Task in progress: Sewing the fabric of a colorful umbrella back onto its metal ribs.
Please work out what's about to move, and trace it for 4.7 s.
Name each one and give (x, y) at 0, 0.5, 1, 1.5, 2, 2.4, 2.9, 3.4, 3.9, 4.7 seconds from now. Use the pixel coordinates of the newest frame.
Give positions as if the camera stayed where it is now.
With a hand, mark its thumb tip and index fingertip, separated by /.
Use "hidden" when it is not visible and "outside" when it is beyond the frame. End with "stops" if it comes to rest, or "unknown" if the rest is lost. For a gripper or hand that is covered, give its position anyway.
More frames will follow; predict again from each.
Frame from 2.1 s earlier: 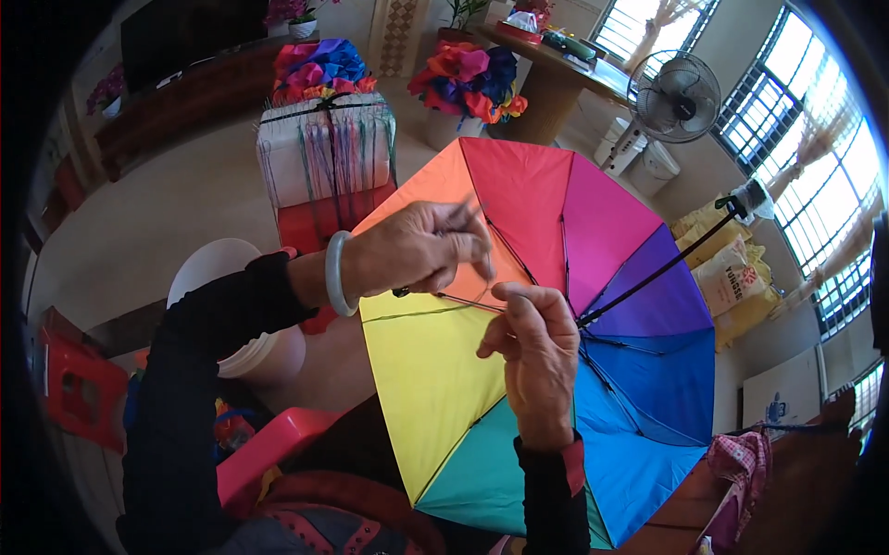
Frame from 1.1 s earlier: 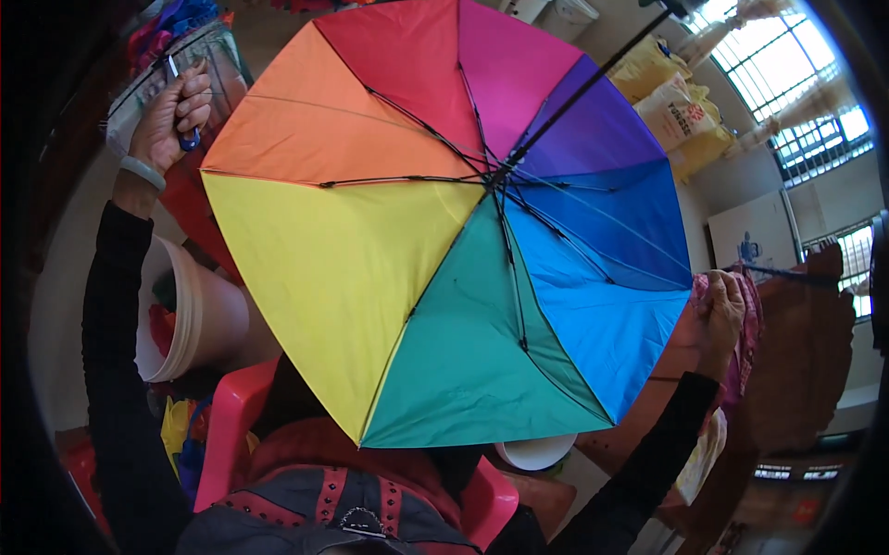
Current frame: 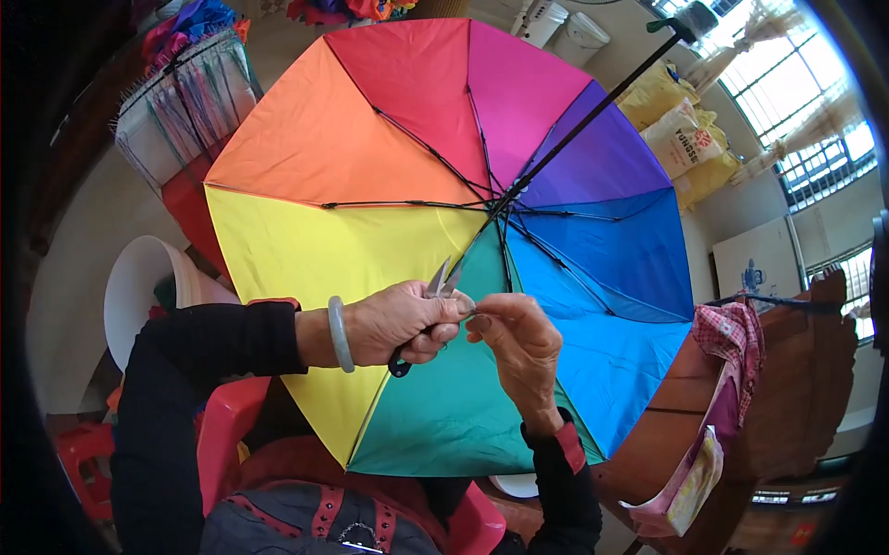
rainbow umbrella: (475, 225) (475, 225) (465, 222) (489, 221) (501, 240) (500, 238) (495, 245) (496, 237) (511, 241) (506, 233)
small scissors: (428, 305) (417, 400) (401, 444) (316, 199) (397, 202) (427, 232) (420, 223) (459, 235) (485, 230) (486, 216)
needle with thread: (469, 315) (579, 310) (559, 324) (537, 338) (515, 352) (514, 355) (522, 361) (516, 309) (525, 269) (505, 232)
left hand: (471, 299)/(455, 319) (429, 418)/(442, 394) (390, 441)/(390, 426) (318, 205)/(309, 201) (386, 197)/(375, 197) (412, 237)/(406, 231) (404, 222)/(401, 218) (451, 229)/(443, 236) (471, 231)/(467, 234) (482, 224)/(485, 222)
right hand: (478, 326)/(481, 311) (613, 283)/(606, 281) (610, 373)/(601, 371) (621, 401)/(620, 385) (525, 372)/(520, 364) (523, 374)/(521, 366) (535, 367)/(533, 361) (522, 314)/(520, 313) (535, 276)/(534, 275) (510, 240)/(508, 242)

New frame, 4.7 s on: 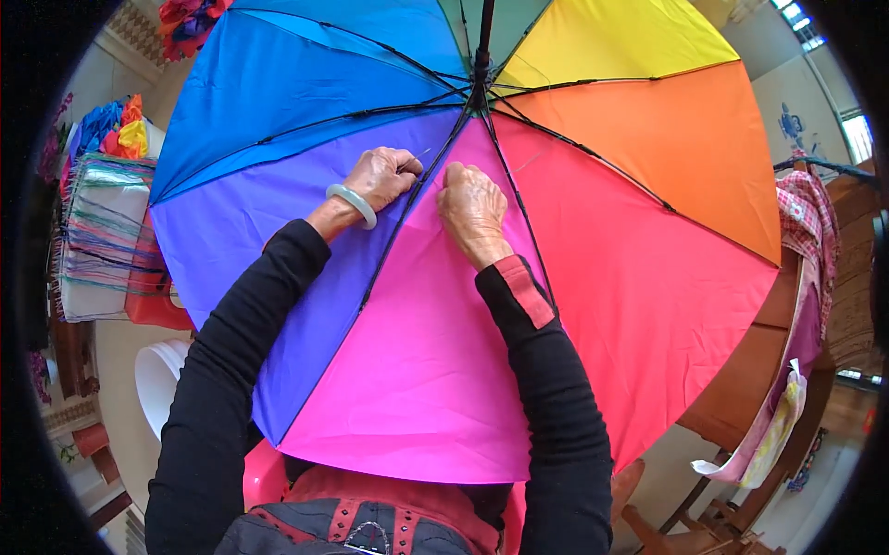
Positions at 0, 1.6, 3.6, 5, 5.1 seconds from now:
rainbow umbrella: (469, 160) (460, 160) (435, 179) (455, 149) (452, 148)
small scissors: (413, 162) (400, 163) (378, 188) (417, 176) (401, 162)
needle with thread: (444, 172) (433, 184) (551, 313) (426, 187) (420, 186)
left hand: (410, 177)/(416, 170) (397, 174)/(397, 171) (426, 195)/(417, 201) (404, 180)/(403, 176) (395, 175)/(393, 172)
right hand: (455, 181)/(455, 183) (447, 180)/(447, 178) (856, 347)/(856, 333) (434, 189)/(438, 185) (435, 194)/(442, 187)

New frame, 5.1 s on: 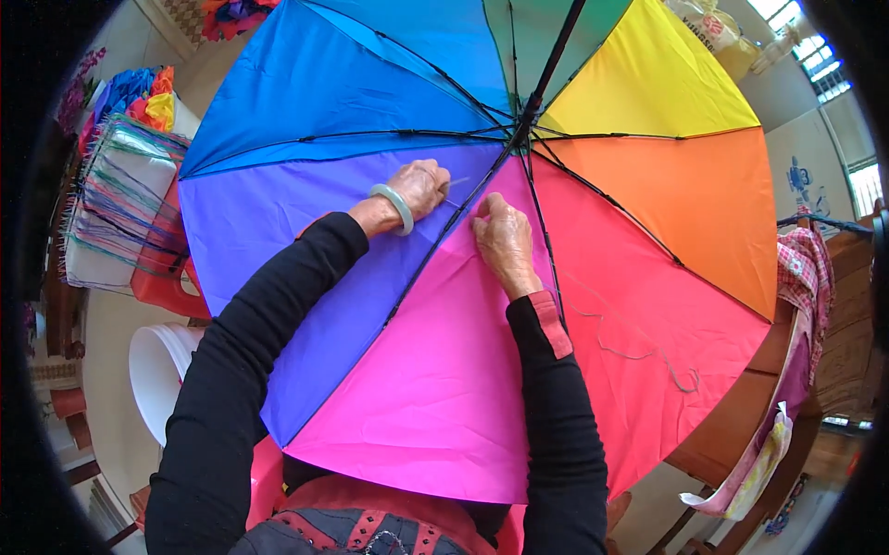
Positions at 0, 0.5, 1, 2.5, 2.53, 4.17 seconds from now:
rainbow umbrella: (500, 178) (499, 182) (501, 182) (492, 178) (491, 178) (503, 212)
small scissors: (449, 183) (447, 182) (445, 178) (457, 191) (456, 190) (466, 213)
needle with thread: (465, 210) (466, 210) (473, 211) (469, 215) (468, 215) (599, 372)
left hand: (442, 194)/(440, 191) (444, 197)/(440, 194) (443, 195)/(439, 192) (451, 204)/(452, 203) (450, 205)/(451, 203) (485, 229)/(455, 214)
right hand: (478, 218)/(485, 213) (468, 229)/(484, 211) (478, 222)/(491, 215) (481, 213)/(480, 215) (479, 216)/(477, 218) (829, 407)/(825, 383)

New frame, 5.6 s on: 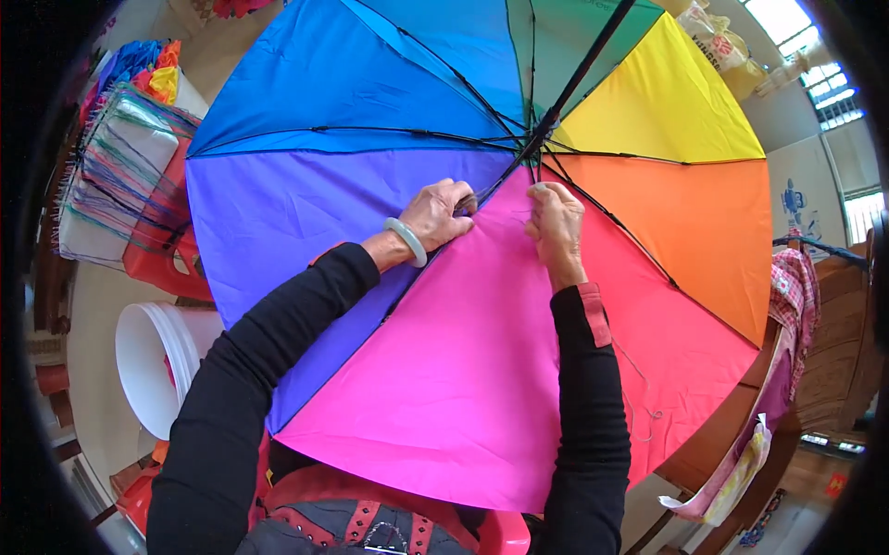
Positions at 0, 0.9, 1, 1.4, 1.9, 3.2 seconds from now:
rainbow umbrella: (511, 191) (503, 192) (505, 191) (484, 191) (489, 197) (492, 194)
small scissors: (467, 204) (456, 157) (457, 158) (434, 171) (442, 175) (462, 188)
needle with thread: (525, 194) (478, 209) (470, 199) (543, 210) (632, 293) (640, 301)
left hand: (468, 220)/(465, 208) (470, 175)/(467, 178) (472, 178)/(469, 182) (449, 182)/(444, 187) (455, 196)/(448, 199) (457, 201)/(452, 187)
right hand: (537, 189)/(528, 188) (490, 231)/(489, 223) (473, 219)/(474, 210) (587, 196)/(578, 199) (784, 341)/(779, 327) (709, 292)/(708, 306)

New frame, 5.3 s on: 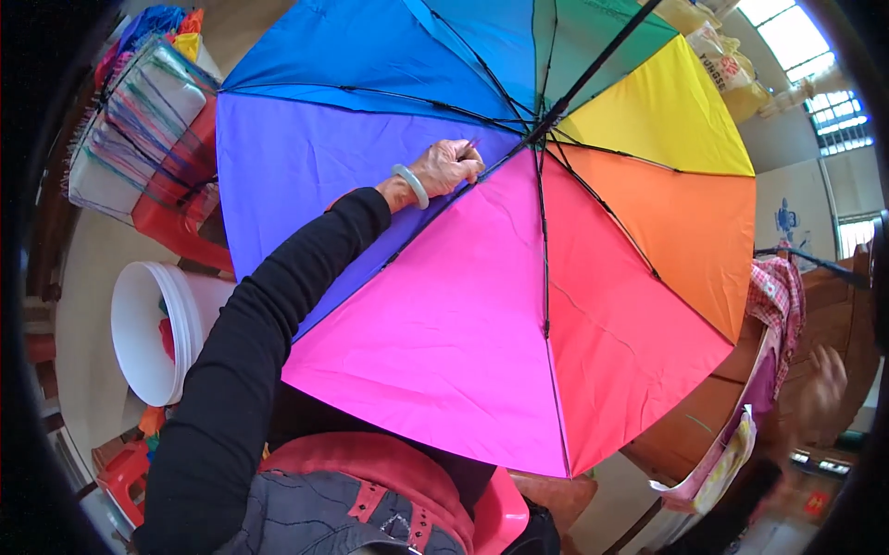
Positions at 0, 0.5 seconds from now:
small scissors: (468, 150) (489, 151)
needle with thread: (611, 340) (509, 181)
right hand: (836, 355)/(838, 346) (519, 182)/(525, 184)

